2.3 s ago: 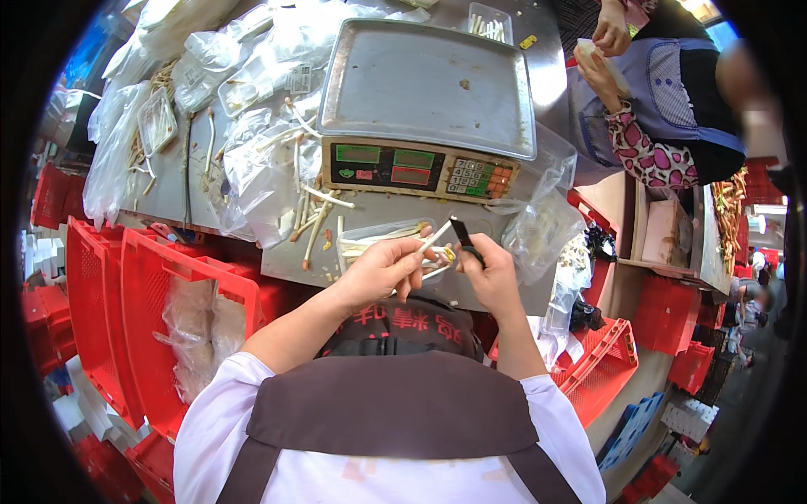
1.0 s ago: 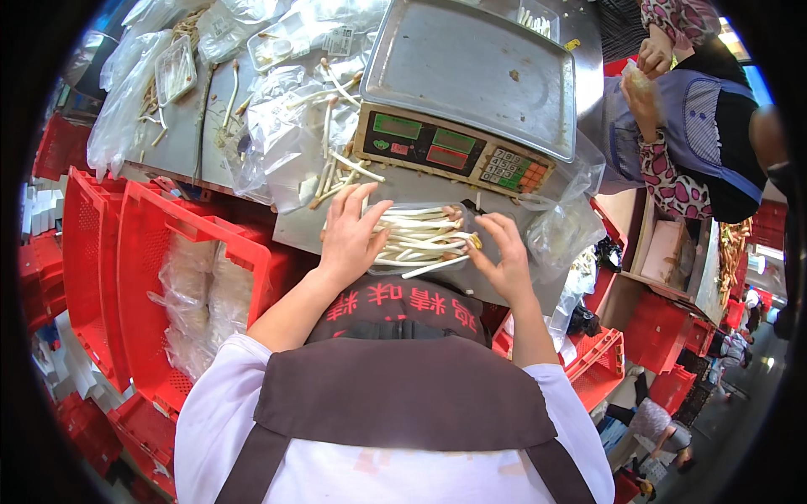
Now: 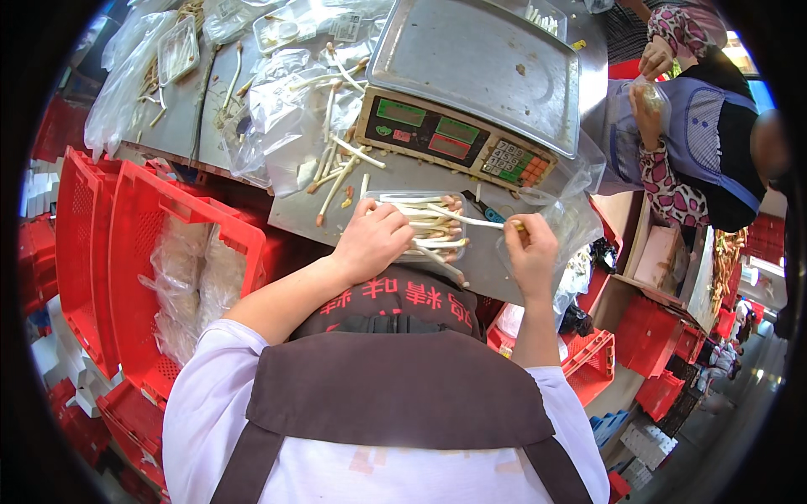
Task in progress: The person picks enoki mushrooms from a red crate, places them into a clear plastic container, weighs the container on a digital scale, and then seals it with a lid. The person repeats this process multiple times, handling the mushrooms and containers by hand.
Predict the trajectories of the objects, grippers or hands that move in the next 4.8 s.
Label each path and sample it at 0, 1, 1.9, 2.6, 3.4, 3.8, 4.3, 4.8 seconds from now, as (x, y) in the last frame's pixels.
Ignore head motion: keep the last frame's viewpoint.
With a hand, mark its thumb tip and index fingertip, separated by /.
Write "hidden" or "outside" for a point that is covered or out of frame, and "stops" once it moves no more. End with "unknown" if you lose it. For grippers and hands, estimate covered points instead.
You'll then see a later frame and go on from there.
left hand: (406, 245)/(406, 236) (377, 204)/(380, 197) (387, 212)/(385, 200) (399, 244)/(403, 231) (400, 236)/(398, 186) (411, 246)/(417, 199) (401, 245)/(406, 194) (416, 248)/(426, 207)
right hand: (506, 225)/(510, 223) (450, 209)/(451, 201) (448, 218)/(449, 211) (455, 274)/(466, 267) (437, 247)/(461, 204) (422, 238)/(442, 199) (452, 248)/(472, 208) (421, 251)/(441, 209)

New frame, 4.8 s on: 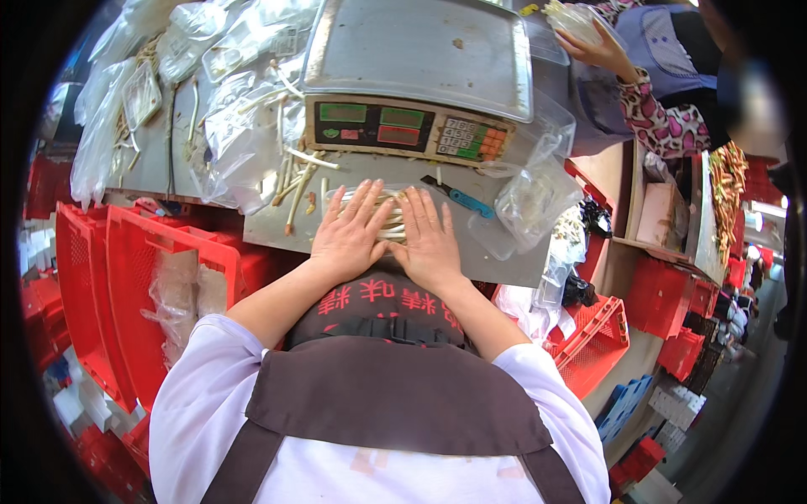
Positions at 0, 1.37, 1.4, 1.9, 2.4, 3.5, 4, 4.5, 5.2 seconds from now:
clear plastic container of mushrooms: (388, 217) (388, 217) (388, 217) (388, 217) (388, 217) (375, 223) (369, 218) (365, 211) (383, 207)
clear plastic lid: (494, 234) (492, 248) (490, 247) (487, 282) (378, 237) (367, 218) (362, 211) (359, 205) (382, 203)
knotted plastic bag of mushrooms: (535, 202) (511, 216) (509, 217) (501, 217) stops
left hand: (386, 242)/(388, 199) (340, 218)/(340, 193) (331, 212)/(332, 189) (326, 215)/(332, 206) (331, 235)/(343, 222) (328, 211)/(325, 192) (331, 210)/(324, 190) (326, 203)/(324, 183) (380, 231)/(379, 186)
right hand: (392, 243)/(403, 198) (478, 281)/(479, 275) (478, 281)/(480, 275) (539, 285)/(543, 281) (463, 253)/(448, 237) (433, 210)/(436, 186) (430, 208)/(432, 184) (428, 198)/(429, 184) (423, 199)/(423, 183)

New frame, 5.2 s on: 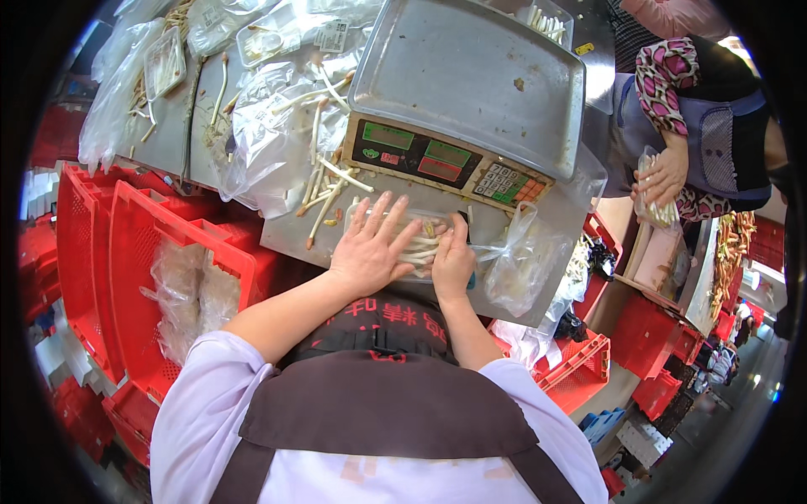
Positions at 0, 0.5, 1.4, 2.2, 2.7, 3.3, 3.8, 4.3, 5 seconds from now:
clear plastic container of mushrooms: (414, 244) (391, 263) (391, 263) (391, 263) (391, 263) (391, 263) (390, 253) (390, 247) (406, 245)
clear plastic lid: (414, 242) (404, 240) (332, 321) (332, 321) (332, 321) (332, 321) (367, 279) (385, 259) (404, 263)
clear plastic bag with label: (271, 157) (271, 157) (252, 142) (328, 212) (336, 222) (348, 213) (363, 243) (252, 194) (378, 244)
left hand: (402, 259)/(408, 215) (410, 266)/(413, 226) (236, 145)/(230, 144) (283, 222)/(286, 205) (266, 190)/(280, 165) (327, 244)/(328, 239) (337, 253)/(337, 214) (200, 207)/(212, 202) (327, 236)/(346, 212)
right hand: (447, 232)/(450, 215) (409, 254)/(425, 220) (413, 244)/(420, 213) (336, 210)/(336, 192) (414, 234)/(401, 210) (377, 223)/(383, 215) (380, 263)/(399, 259) (404, 246)/(421, 222) (427, 243)/(408, 222)

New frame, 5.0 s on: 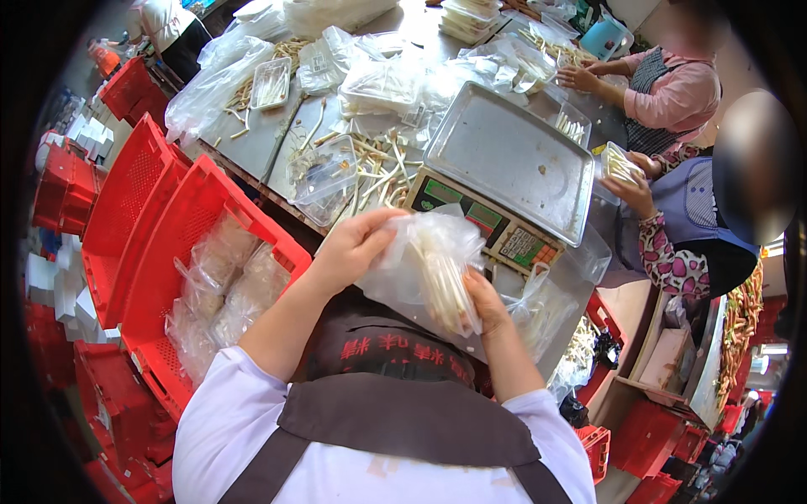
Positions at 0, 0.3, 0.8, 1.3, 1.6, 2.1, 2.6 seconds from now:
clear plastic container of mushrooms: (441, 280) (450, 278) (458, 270) (448, 280) (449, 276) (450, 278) (450, 271)
clear plastic lid: (444, 277) (451, 276) (458, 267) (448, 278) (449, 274) (450, 276) (451, 269)
clear plastic bag with label: (422, 267) (450, 275) (440, 281) stops
left hand: (396, 235)/(412, 224) (425, 342)/(451, 323) (341, 217)/(361, 214) (390, 267)/(396, 260) (413, 241)/(412, 235) (407, 243)/(409, 242) (411, 298)/(403, 291)
right hand: (460, 277)/(446, 264) (462, 283)/(448, 268) (463, 292)/(449, 276) (450, 296)/(447, 290) (452, 292)/(443, 292) (454, 299)/(435, 305) (498, 311)/(502, 309)

